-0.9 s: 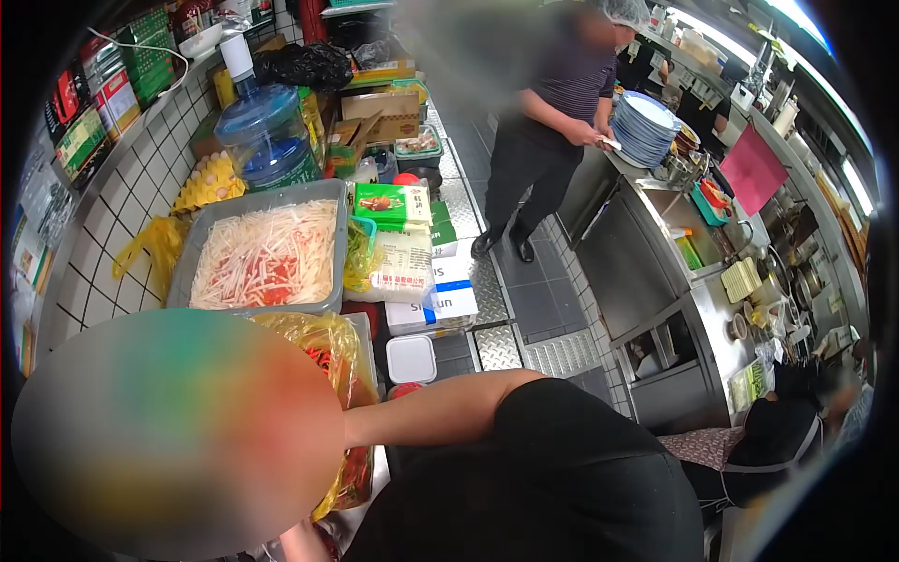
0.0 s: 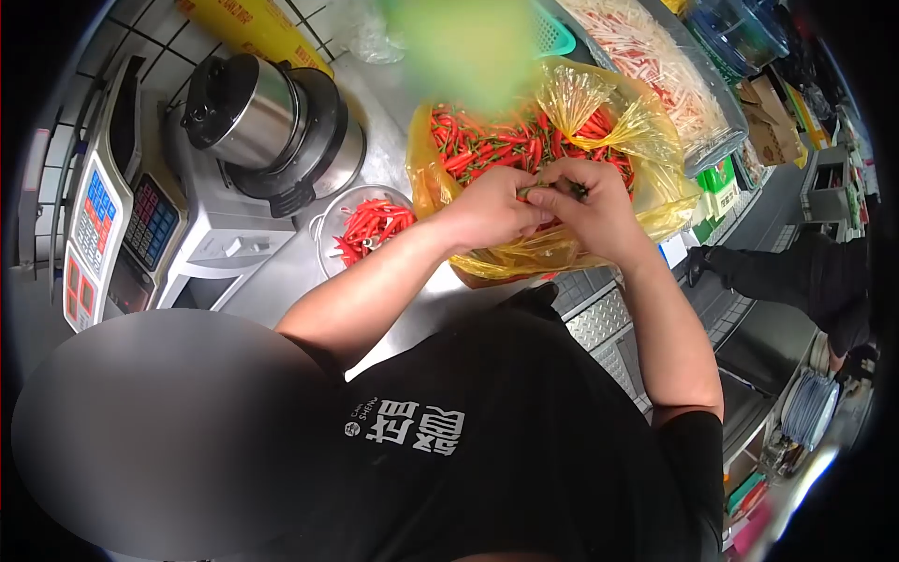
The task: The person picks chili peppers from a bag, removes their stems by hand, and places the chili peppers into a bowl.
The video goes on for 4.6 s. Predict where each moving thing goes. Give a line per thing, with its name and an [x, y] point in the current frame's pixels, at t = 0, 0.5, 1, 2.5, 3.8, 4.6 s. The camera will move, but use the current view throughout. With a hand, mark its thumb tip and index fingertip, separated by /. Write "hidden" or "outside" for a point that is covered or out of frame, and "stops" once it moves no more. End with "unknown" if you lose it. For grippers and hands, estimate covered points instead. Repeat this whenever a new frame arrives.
bunch of green chili stems: [573, 188] [587, 190] [585, 185] hidden [608, 185] hidden
left hand: [548, 214]/[543, 219] [538, 215]/[531, 205] [529, 204]/[527, 203] [394, 208]/[385, 192] [556, 203]/[562, 204] [530, 199]/[532, 201]
right hand: [537, 196]/[540, 189] [540, 196]/[554, 198] [559, 189]/[554, 192] [468, 124]/[492, 118] [582, 175]/[576, 178] [579, 181]/[570, 183]

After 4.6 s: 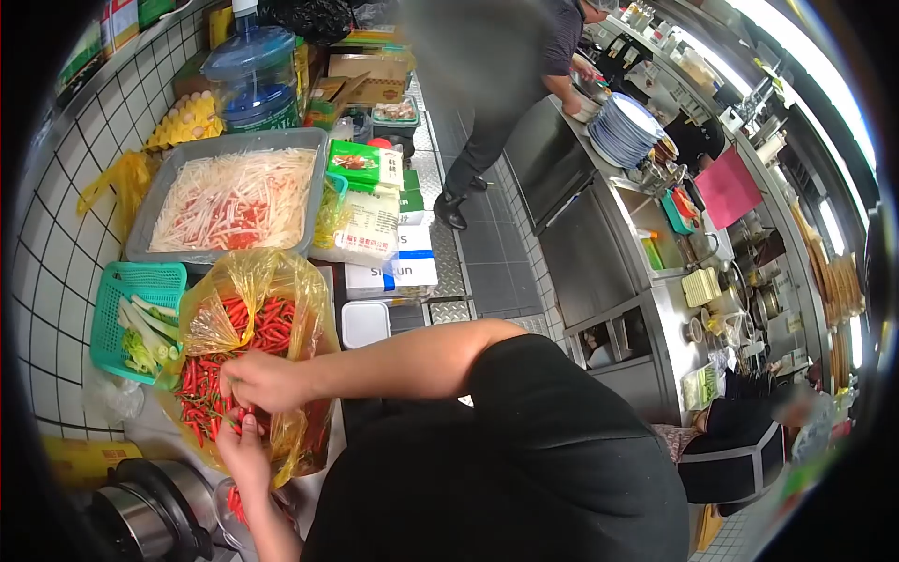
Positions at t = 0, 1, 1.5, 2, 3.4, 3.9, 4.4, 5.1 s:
bunch of green chili stems: hidden hidden hidden [230, 413] [244, 373] [256, 415] [249, 402] [238, 382]
red chili pepper: hidden hidden hidden hidden [213, 431] [255, 456] hidden hidden
left hand: [247, 413]/[250, 411] [248, 527]/[230, 518] [216, 455]/[209, 452] [239, 443]/[224, 419] [227, 437]/[210, 411] [262, 450]/[253, 448] [198, 447]/[199, 443] [211, 412]/[222, 421]
right hand: [230, 389]/[233, 392] [226, 307]/[232, 308] [224, 352]/[236, 332] [220, 433]/[219, 428] [231, 390]/[234, 402] [249, 436]/[252, 437] [226, 393]/[223, 391] [224, 404]/[225, 403]

